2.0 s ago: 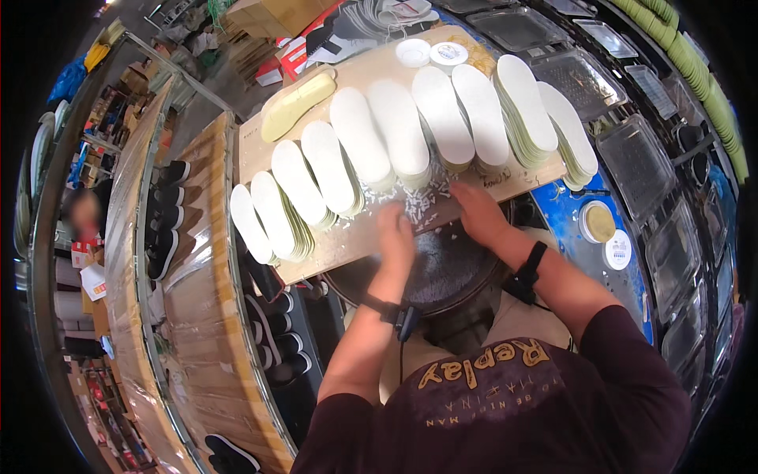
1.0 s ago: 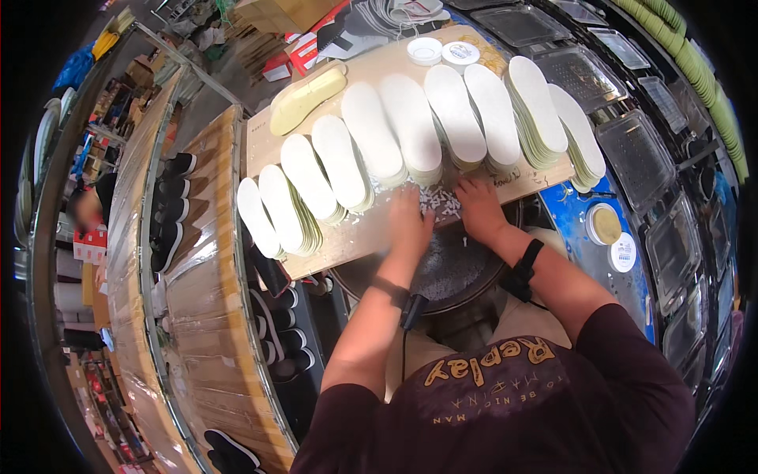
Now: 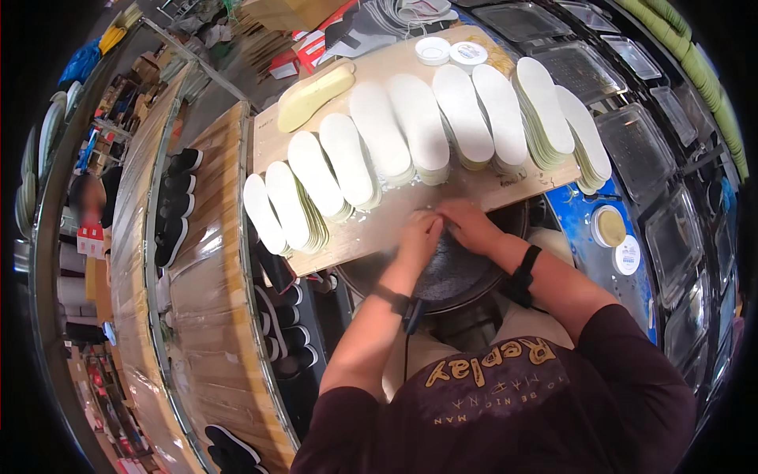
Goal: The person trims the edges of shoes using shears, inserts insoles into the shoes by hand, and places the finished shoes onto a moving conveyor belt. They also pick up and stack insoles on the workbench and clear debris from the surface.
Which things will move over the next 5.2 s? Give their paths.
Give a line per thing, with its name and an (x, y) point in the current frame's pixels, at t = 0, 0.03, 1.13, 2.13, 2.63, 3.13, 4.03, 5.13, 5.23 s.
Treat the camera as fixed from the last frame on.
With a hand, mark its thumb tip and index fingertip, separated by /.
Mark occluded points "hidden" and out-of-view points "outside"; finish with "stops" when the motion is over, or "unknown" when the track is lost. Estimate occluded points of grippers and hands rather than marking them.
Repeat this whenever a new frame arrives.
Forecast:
white trimming scraps: (436, 213) (446, 232) hidden hidden hidden hidden hidden hidden hidden
black shears: hidden hidden hidden (622, 337) (622, 339) hidden hidden (492, 313) (489, 314)
pair of black slip-on shoes: hidden hidden hidden (676, 423) (676, 423) (682, 416) (687, 389) (446, 261) (444, 262)
left hand: (431, 219)/(431, 212) (431, 224)/(431, 218) (414, 237)/(411, 220) (426, 291)/(419, 296) (414, 284)/(404, 290) (408, 277)/(395, 281) (409, 284)/(395, 294) (458, 269)/(443, 278) (453, 264)/(441, 274)
right hand: (454, 219)/(441, 204) (455, 226)/(442, 211) (446, 235)/(432, 218) (629, 346)/(630, 344) (622, 359)/(627, 350) (665, 424)/(669, 421) (697, 385)/(698, 390) (499, 323)/(493, 311) (506, 317)/(502, 299)

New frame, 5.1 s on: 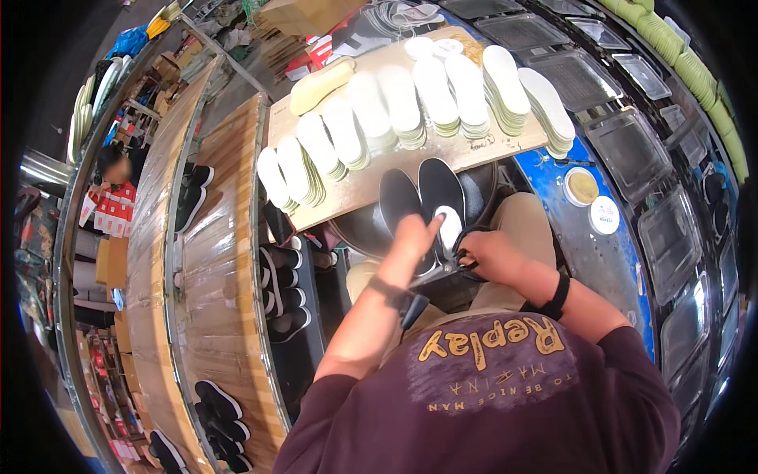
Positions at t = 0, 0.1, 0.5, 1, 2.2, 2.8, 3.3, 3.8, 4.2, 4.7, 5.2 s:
black shears: (463, 252) (458, 251) (457, 224) (444, 234) hidden hidden hidden hidden hidden hidden hidden
pair of black slip-on shoes: (423, 209) (422, 211) (396, 242) (387, 270) (414, 218) (414, 218) (414, 218) (412, 223) (411, 214) stops
white and green insole: (399, 98) (399, 98) (399, 98) (399, 98) (399, 98) (367, 100) (309, 186) (395, 254) (387, 234) (395, 226) (393, 216)
white and green insole: hidden hidden hidden hidden hidden (398, 93) (454, 147) (429, 242) (431, 227) (436, 224) (438, 224)
left hand: (435, 219)/(424, 230) (432, 217)/(423, 227) (388, 246)/(397, 245) (379, 273)/(390, 271) (383, 196)/(381, 195) (383, 135)/(379, 123) (264, 220)/(264, 211) (403, 296)/(403, 294) (403, 266)/(402, 263) (393, 240)/(394, 240) (399, 240)/(403, 236)
right hand: (471, 263)/(463, 250) (476, 255)/(470, 236) (451, 242)/(468, 225) (442, 248)/(465, 238) (510, 192)/(512, 187) (413, 128)/(414, 126) (506, 142)/(499, 134) (451, 288)/(442, 279) (439, 256)/(438, 247) (440, 257)/(448, 255) (440, 253)/(446, 254)

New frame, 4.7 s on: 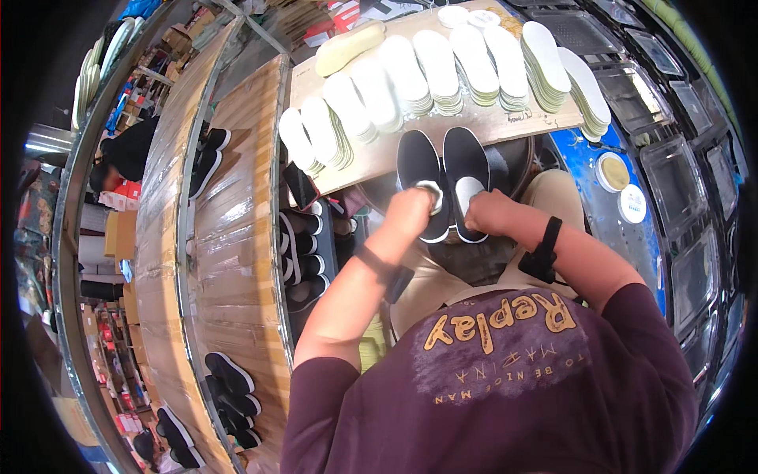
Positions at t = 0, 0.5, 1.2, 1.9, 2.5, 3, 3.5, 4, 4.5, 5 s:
pair of black slip-on shoes: (444, 182) (444, 181) (405, 200) (200, 206) (200, 206) hidden hidden hidden hidden hidden
white and green insole: (469, 194) (471, 194) (413, 237) hidden hidden hidden hidden hidden hidden hidden
left hand: (425, 208)/(426, 207) (429, 208)/(433, 204) (391, 217)/(384, 215) (308, 176)/(309, 173) (430, 241)/(435, 221) (420, 235)/(421, 219) (428, 233)/(423, 226) stops
right hand: (471, 228)/(479, 226) (472, 224)/(478, 225) (524, 192)/(520, 186) (560, 224)/(558, 220) (660, 267)/(659, 263) (669, 372)/(672, 370) (668, 361)/(674, 362) (671, 349)/(675, 353) (668, 346)/(677, 348) (669, 343)/(676, 345)

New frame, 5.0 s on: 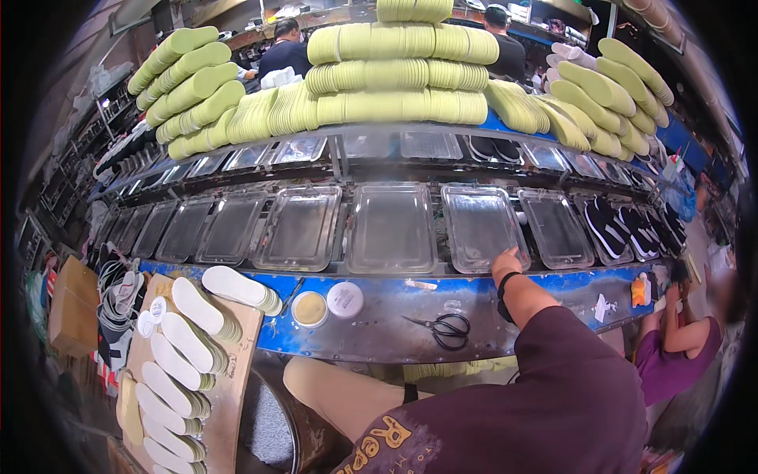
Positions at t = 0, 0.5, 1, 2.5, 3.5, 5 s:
stack of green insoles: (595, 88) (595, 88) (595, 88) (595, 88) (559, 93) (539, 44)
left hand: outside (300, 473)/outside (299, 472)/(291, 473) (354, 426)/(344, 428) (316, 429)/(307, 430) (303, 443)/(294, 446)
right hand: (503, 263)/(509, 250) (499, 261)/(507, 249) (493, 260)/(498, 251) (641, 76)/(660, 76) (562, 104)/(581, 99) (548, 64)/(566, 54)

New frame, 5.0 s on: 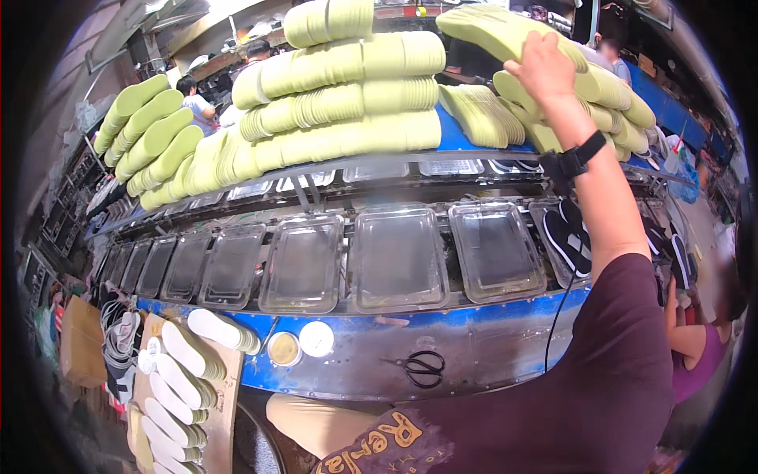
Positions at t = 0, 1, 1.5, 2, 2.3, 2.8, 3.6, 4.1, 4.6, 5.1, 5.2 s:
black shears: (418, 367) (418, 367) (418, 367) (418, 367) (418, 367) (418, 367) (401, 368) (390, 368) outside outside outside
stack of green insoles: (503, 36) (513, 90) (499, 93) (499, 93) (499, 93) hidden hidden hidden hidden hidden hidden
pair of black slip-on shoes: (568, 239) (568, 239) (568, 239) (558, 236) (536, 244) (228, 430) outside outside outside outside outside
left hand: (294, 468)/(287, 471) outside outside outside outside outside outside outside outside outside outside
right hand: (511, 60)/(533, 43) (472, 91)/(479, 83) (528, 215)/(530, 206) (581, 270)/(582, 259) (540, 247)/(552, 240) (334, 394)/(329, 374) (346, 379)/(347, 377) (421, 361)/(414, 349) outside/(278, 471) outside/(289, 471) outside/(289, 470)

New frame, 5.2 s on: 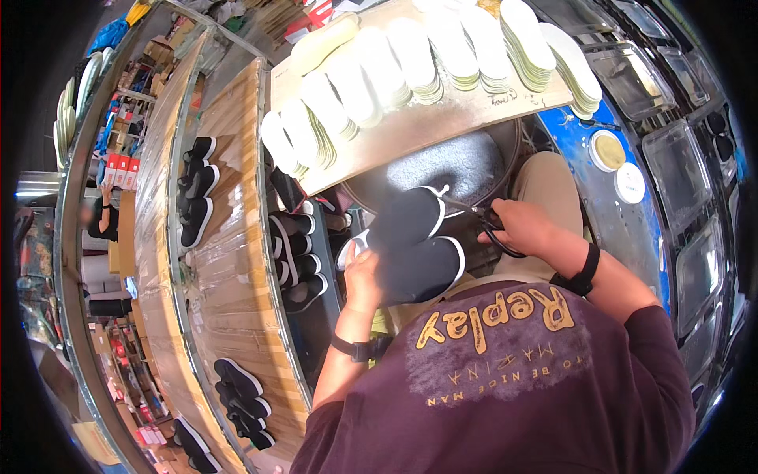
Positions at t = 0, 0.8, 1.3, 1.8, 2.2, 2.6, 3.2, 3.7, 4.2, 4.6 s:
black shears: (483, 217) (480, 241) (519, 224) (510, 232) (518, 229) (634, 206) hidden hidden hidden (667, 248)
pair of black slip-on shoes: (409, 245) (384, 214) (413, 192) (213, 293) (224, 346) stops
pair of black slip-on shoes: (683, 432) (683, 432) (683, 432) (683, 432) (683, 432) (683, 432) (691, 391) (682, 394) (693, 368) (642, 182)
left hand: (381, 264)/(384, 255) (380, 209)/(392, 204) (464, 243)/(442, 234) (243, 305)/(229, 311) (257, 283)/(252, 286) (417, 228)/(419, 213) (412, 233)/(408, 211) (402, 223)/(395, 207) (418, 229)/(416, 216) (430, 229)/(427, 214)
right hand: (482, 239)/(504, 220) (485, 261)/(502, 235) (520, 238)/(536, 221) (521, 238)/(534, 220) (517, 238)/(536, 223) (632, 219)/(633, 212) (685, 392)/(686, 391) (669, 420)/(668, 421) (693, 364)/(696, 371) (656, 246)/(664, 237)

